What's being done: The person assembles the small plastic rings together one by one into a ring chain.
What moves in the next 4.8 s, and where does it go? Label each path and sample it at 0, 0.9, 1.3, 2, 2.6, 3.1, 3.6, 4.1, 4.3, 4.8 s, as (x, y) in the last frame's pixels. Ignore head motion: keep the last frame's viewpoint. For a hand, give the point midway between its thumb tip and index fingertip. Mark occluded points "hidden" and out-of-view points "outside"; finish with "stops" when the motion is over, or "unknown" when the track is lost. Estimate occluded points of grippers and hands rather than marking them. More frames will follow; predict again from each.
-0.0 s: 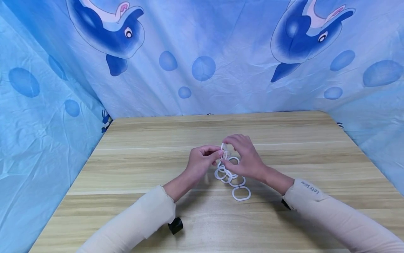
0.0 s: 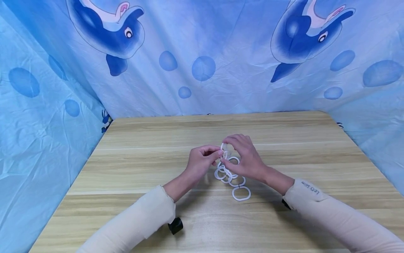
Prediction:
white plastic ring: (237, 181) (237, 181) (237, 181) (238, 177) (238, 174) (237, 171) stops
right hand: (218, 152) (236, 162) (240, 187) (238, 196) (238, 193) (239, 191) (236, 190) (236, 192) (237, 192) (237, 189)

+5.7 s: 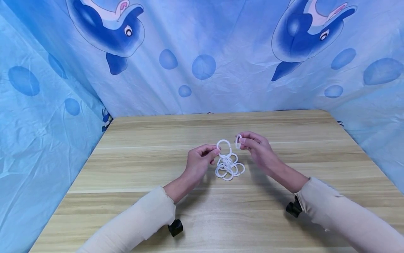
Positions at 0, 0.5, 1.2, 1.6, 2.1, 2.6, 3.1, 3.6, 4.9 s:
white plastic ring: (238, 141) (233, 141) (229, 145) (230, 143) (224, 150) (219, 141) stops
white plastic ring: (237, 169) (237, 169) (237, 169) (237, 169) (237, 169) (237, 169) (241, 168) (250, 166) (246, 158)
left hand: (217, 150) (217, 150) (219, 151) (218, 150) (221, 150) (213, 143) stops
right hand: (236, 140) (232, 138) (228, 143) (227, 144) (219, 152) (235, 149) (247, 169) (246, 167) (241, 160)

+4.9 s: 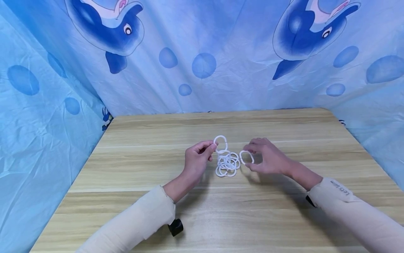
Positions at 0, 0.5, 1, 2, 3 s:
white plastic ring chain: (227, 164) (228, 164) (227, 165) (226, 166) (205, 161)
white plastic ring: (223, 153) hidden hidden hidden (170, 142)
white plastic ring: (220, 143) (223, 146) (223, 148) (223, 153) (165, 131)
white plastic ring: (247, 158) (238, 148) (234, 148) (230, 152) hidden
left hand: (214, 145) (216, 147) (216, 148) (219, 151) (160, 135)
right hand: (242, 159) (234, 149) (229, 150) (223, 154) (254, 129)

